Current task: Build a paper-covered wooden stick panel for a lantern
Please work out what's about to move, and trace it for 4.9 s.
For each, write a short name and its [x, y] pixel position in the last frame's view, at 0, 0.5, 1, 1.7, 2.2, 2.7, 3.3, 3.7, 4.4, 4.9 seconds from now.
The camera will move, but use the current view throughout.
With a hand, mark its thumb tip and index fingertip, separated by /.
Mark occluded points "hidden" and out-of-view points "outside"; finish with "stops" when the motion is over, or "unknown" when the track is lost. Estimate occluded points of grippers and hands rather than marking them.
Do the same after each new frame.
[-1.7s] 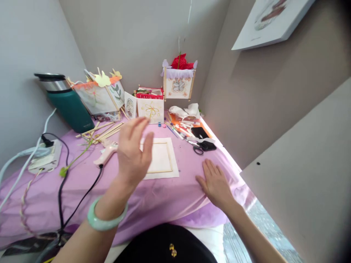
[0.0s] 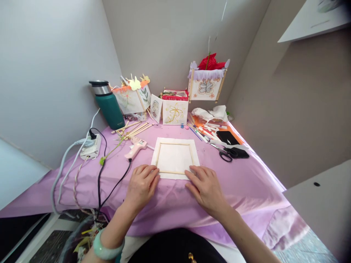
left hand: [157, 176]/[161, 170] [156, 175]/[160, 170] [163, 179]/[167, 171] [167, 179]/[166, 165] [164, 166]/[163, 155] [161, 165]/[161, 155] [157, 161]/[159, 155] [157, 162]/[160, 157] [155, 163]/[157, 158] [149, 162]/[152, 159]
right hand: [188, 183]/[185, 172] [189, 183]/[188, 170] [187, 186]/[186, 172] [192, 182]/[194, 163] [188, 166]/[191, 152] [196, 160]/[194, 153] [197, 155]/[193, 151] [198, 156]/[194, 152] [203, 159]/[200, 155] [206, 156]/[202, 153]

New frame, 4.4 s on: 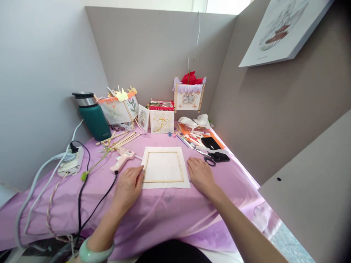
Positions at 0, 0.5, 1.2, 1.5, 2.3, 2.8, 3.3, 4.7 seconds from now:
left hand: [143, 174]/[145, 169] [136, 173]/[140, 170] [141, 182]/[146, 176] [139, 177]/[141, 177] [133, 180]/[133, 178] [153, 185]/[156, 181] [151, 179]/[155, 178] [160, 186]/[166, 181]
right hand: [190, 166]/[187, 162] [192, 163]/[189, 160] [186, 170]/[181, 167] [188, 166]/[184, 164] [187, 179]/[182, 175] [181, 182]/[176, 181] [178, 178]/[176, 178] [173, 184]/[171, 177]

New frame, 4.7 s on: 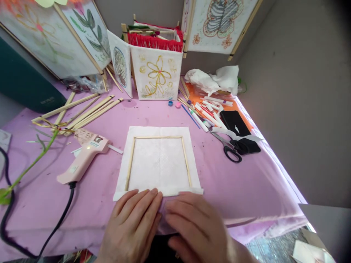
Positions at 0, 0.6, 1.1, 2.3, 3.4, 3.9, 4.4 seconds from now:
pink hot glue gun: [86, 154] [86, 154] [86, 154] [86, 154] [130, 207] [162, 213] [163, 214]
left hand: [154, 213]/[163, 202] [153, 211]/[161, 200] [111, 207]/[119, 196] [89, 200]/[88, 185] [137, 240]/[141, 225] [179, 242]/[170, 233] [180, 243]/[169, 238]
right hand: [179, 230]/[174, 210] [171, 218]/[166, 195] [199, 199]/[198, 183] [206, 212]/[193, 208] [220, 210]/[207, 207] [214, 213]/[203, 210] [214, 213]/[203, 210]

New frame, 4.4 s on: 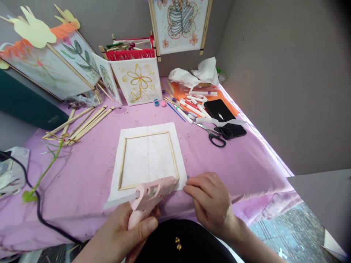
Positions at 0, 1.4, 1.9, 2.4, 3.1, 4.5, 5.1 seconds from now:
pink hot glue gun: [150, 197] [137, 202] [126, 207] [115, 212] [94, 221] [72, 228] [75, 232]
left hand: [160, 216]/[158, 218] [151, 222]/[147, 225] unknown

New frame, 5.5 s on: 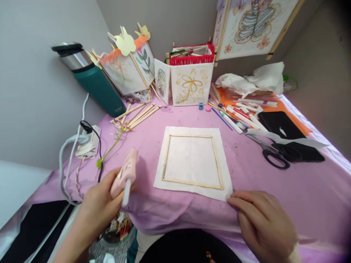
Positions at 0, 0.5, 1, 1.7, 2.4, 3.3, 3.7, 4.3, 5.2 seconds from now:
pink hot glue gun: [129, 173] [130, 143] [123, 149] stops
right hand: [240, 207]/[229, 201] [238, 206]/[228, 200] [227, 203]/[224, 195] [217, 193]/[214, 189] [217, 188]/[216, 187] [218, 179]/[215, 186] [218, 178]/[215, 182] [204, 210]/[198, 195] [203, 200]/[195, 187]

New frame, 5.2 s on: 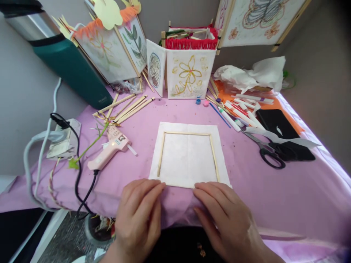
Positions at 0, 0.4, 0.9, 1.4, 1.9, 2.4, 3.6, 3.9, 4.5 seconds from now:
left hand: [155, 198]/[168, 188] [162, 188]/[165, 182] [154, 187]/[159, 178] [157, 185]/[161, 181] [177, 197]/[187, 189] [176, 193]/[187, 184] [153, 153]/[150, 155] [153, 152]/[151, 157] [156, 120]/[159, 117]
right hand: [202, 207]/[194, 192] [197, 200]/[189, 185] [197, 200]/[190, 186] [167, 192]/[162, 186] [211, 204]/[202, 191] [213, 196]/[204, 186] [218, 130]/[213, 127] [217, 130]/[215, 131] [234, 147]/[224, 135]

